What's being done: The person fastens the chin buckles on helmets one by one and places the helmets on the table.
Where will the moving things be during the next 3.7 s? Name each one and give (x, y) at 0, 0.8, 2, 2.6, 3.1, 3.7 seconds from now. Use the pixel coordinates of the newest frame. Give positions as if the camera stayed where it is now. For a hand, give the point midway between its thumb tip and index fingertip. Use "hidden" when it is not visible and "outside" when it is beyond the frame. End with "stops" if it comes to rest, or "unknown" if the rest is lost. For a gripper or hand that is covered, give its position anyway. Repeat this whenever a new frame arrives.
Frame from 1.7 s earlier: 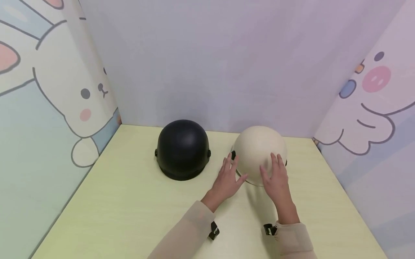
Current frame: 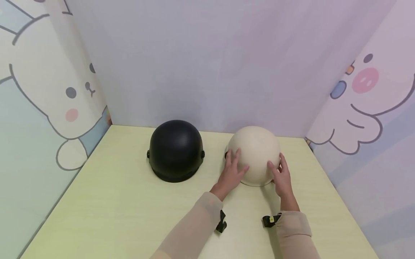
left hand: (245, 157) (244, 156) (239, 155) (235, 157) (237, 150) (241, 140)

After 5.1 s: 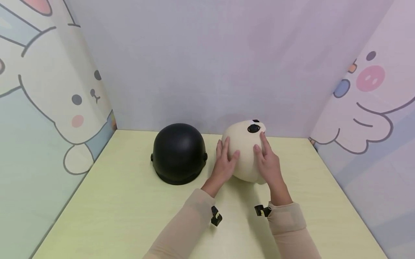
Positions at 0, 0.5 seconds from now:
right hand: (260, 139) (249, 144)

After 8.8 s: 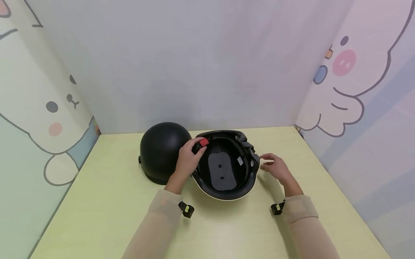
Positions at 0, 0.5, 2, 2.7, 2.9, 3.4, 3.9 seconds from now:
right hand: (262, 163) (255, 156) (254, 150) (249, 162) (249, 167) (251, 174) (246, 176)

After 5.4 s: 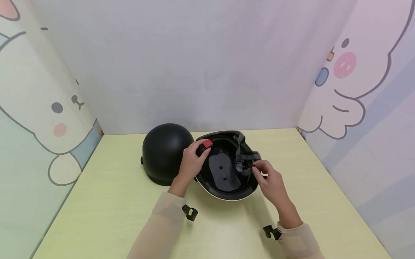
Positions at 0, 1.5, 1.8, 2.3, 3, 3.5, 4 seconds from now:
left hand: (209, 145) (216, 147) (217, 147) (218, 149) (220, 151) (221, 154) (223, 156)
right hand: (255, 168) (247, 160) (246, 157) (245, 156) (240, 152) (235, 152) (229, 154)

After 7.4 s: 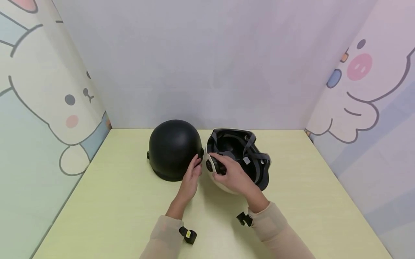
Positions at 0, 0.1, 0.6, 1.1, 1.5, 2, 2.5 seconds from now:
cream white helmet: (237, 160) (236, 160) (236, 160) (234, 159) (232, 160) (228, 160) (232, 160)
left hand: (198, 161) (199, 161) (205, 161) (210, 160) (211, 155) (211, 148) (216, 146)
right hand: (212, 165) (212, 163) (217, 158) (225, 153) (231, 147) (238, 144) (245, 144)

